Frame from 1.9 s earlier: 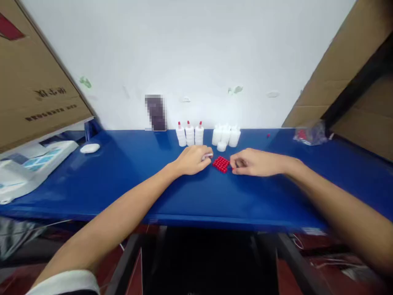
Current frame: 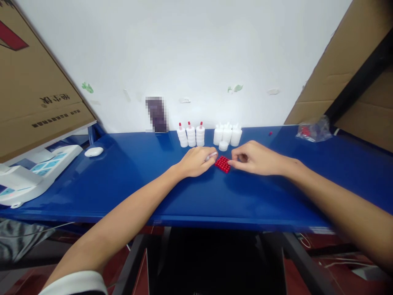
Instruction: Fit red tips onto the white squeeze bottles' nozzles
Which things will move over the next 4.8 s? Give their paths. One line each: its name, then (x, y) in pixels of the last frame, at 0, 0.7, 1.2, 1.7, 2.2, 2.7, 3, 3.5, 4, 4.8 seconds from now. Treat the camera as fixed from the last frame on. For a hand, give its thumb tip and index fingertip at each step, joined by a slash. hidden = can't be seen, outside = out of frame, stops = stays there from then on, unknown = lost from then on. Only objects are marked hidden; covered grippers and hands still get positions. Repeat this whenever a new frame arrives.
white squeeze bottle: (208, 157) (208, 153) (198, 149) (201, 151) (208, 151) (216, 156) (214, 155) (210, 154) stops
small red nozzle tip: (229, 163) (214, 152) (204, 144) (211, 146) (217, 147) (224, 153) (227, 156) (230, 161) (233, 165) (233, 164)
left hand: (214, 157)/(216, 161) (214, 152)/(218, 136) (204, 144)/(206, 146) (208, 146)/(206, 155) (218, 151)/(216, 150) (224, 157)/(224, 156) (218, 154)/(226, 149) (216, 155)/(222, 147) (216, 155)/(221, 150) (219, 157)/(222, 152)
right hand: (228, 164)/(240, 169) (223, 161)/(208, 149) (234, 146)/(223, 134) (233, 146)/(225, 135) (232, 143)/(225, 134) (223, 154)/(230, 159) (236, 140)/(247, 152) (235, 167)/(246, 169) (238, 168)/(241, 170) (237, 165)/(236, 169)

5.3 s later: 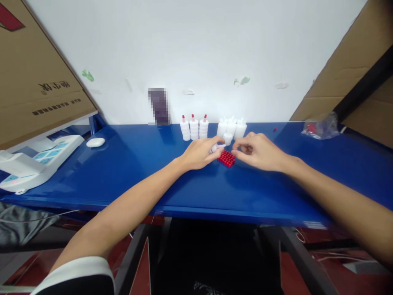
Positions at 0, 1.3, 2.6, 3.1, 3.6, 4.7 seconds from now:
white squeeze bottle: (214, 148) (206, 141) hidden (209, 143) stops
small red nozzle tip: (233, 152) (212, 136) hidden hidden hidden (237, 158)
left hand: (223, 149)/(224, 145) (211, 139)/(214, 140) (225, 147)/(223, 147) (218, 139)/(213, 146) (215, 143)/(212, 147) (217, 144)/(214, 148)
right hand: (233, 152)/(238, 158) (241, 139)/(232, 123) (225, 143)/(235, 150) (233, 145)/(242, 151) (238, 155)/(249, 157) (238, 161)/(245, 164)

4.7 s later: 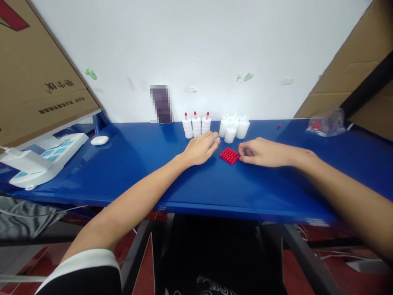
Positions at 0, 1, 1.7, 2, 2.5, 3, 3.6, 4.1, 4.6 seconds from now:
white squeeze bottle: (213, 143) (219, 144) (199, 132) hidden hidden hidden hidden hidden hidden
white squeeze bottle: (187, 128) (187, 128) (187, 128) (187, 128) (186, 127) (180, 125) (222, 147) (220, 145) (199, 132)
small red nozzle tip: (239, 156) (232, 146) (202, 126) hidden hidden hidden hidden hidden hidden
small red nozzle tip: (185, 114) (185, 114) (185, 114) (185, 114) (184, 115) (179, 113) (232, 140) hidden hidden
left hand: (219, 141)/(216, 145) (229, 146)/(228, 137) (208, 125)/(207, 128) (190, 115)/(192, 115) (189, 119)/(187, 118) (179, 116)/(184, 120) (229, 148)/(228, 148) (224, 147)/(221, 148) (200, 133)/(203, 132)
right hand: (241, 159)/(247, 161) (234, 147)/(230, 145) (244, 136)/(233, 118) (241, 136)/(230, 119) (240, 137)/(229, 123) (239, 138)/(236, 122) (227, 141)/(235, 144) (225, 137)/(234, 146) (237, 134)/(246, 142)

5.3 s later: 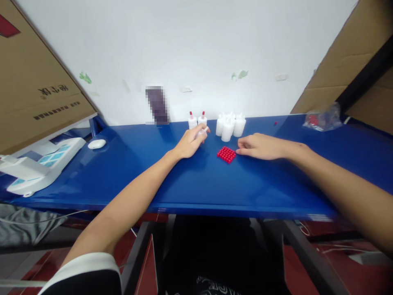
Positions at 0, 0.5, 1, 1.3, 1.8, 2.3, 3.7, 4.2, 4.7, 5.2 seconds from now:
white squeeze bottle: (200, 134) (199, 135) (199, 136) (200, 137) (202, 138) (212, 142) (207, 140) (215, 146) (211, 144) (207, 142)
small red nozzle tip: hidden (236, 152) (236, 151) (236, 151) hidden hidden (216, 135) (225, 142) (229, 143) (232, 143)
left hand: (207, 134)/(209, 134) (206, 131)/(204, 135) (205, 132)/(205, 135) (209, 137)/(206, 137) (212, 139)/(208, 137) (225, 145)/(220, 138) (215, 138)/(212, 143) (223, 144)/(219, 150) (218, 140)/(217, 147) (213, 137)/(211, 146)
right hand: (236, 152)/(246, 154) (241, 156)/(246, 157) (240, 157)/(245, 158) (240, 157)/(244, 158) (240, 154)/(243, 155) (237, 141)/(221, 137) (236, 142)/(235, 143) (222, 147)/(229, 150) (232, 134)/(240, 145) (234, 144)/(231, 145)

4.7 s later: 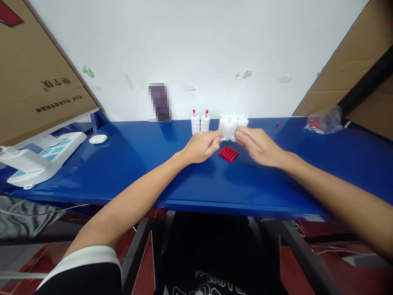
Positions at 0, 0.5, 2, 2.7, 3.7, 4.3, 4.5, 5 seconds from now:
left hand: (220, 139)/(219, 146) (216, 136)/(213, 145) (215, 136)/(211, 146) (216, 137)/(212, 146) (216, 137)/(212, 146) (216, 137)/(212, 146) (218, 135)/(216, 142) (230, 140)/(224, 136)
right hand: (235, 134)/(242, 145) (236, 144)/(232, 144) (236, 144)/(233, 145) (235, 141)/(234, 143) (232, 144)/(226, 145) (234, 142)/(226, 142) (233, 135)/(230, 134) (235, 142)/(222, 136)

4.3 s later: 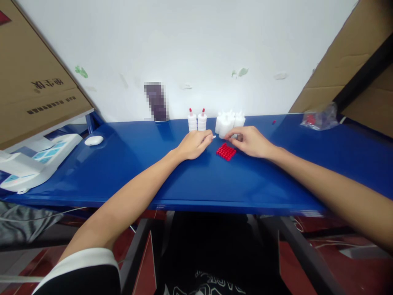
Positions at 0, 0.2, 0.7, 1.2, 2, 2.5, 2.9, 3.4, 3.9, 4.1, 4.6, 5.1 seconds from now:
white squeeze bottle: (206, 140) (208, 137) (214, 137) (205, 135) (215, 142) (217, 143) (209, 141) (208, 141) (209, 142) (208, 142) (209, 142) (217, 141)
left hand: (213, 136)/(210, 145) (215, 134)/(213, 140) (226, 138)/(221, 134) (216, 130)/(215, 126) (226, 144)/(222, 141) (220, 144)/(226, 141) (215, 141)/(216, 140) (215, 142)/(216, 142) (216, 142)/(216, 142) (215, 142)/(216, 142) (216, 142)/(216, 143) (225, 143)/(226, 137)
right hand: (231, 140)/(223, 141) (230, 134)/(227, 133) (232, 140)/(219, 134) (245, 125)/(233, 121) (228, 134)/(245, 145) (230, 129)/(239, 143) (232, 140)/(242, 144) (231, 144)/(234, 143) (234, 145)/(231, 145) (234, 144)/(231, 146) (230, 144)/(230, 146) (223, 136)/(228, 145)

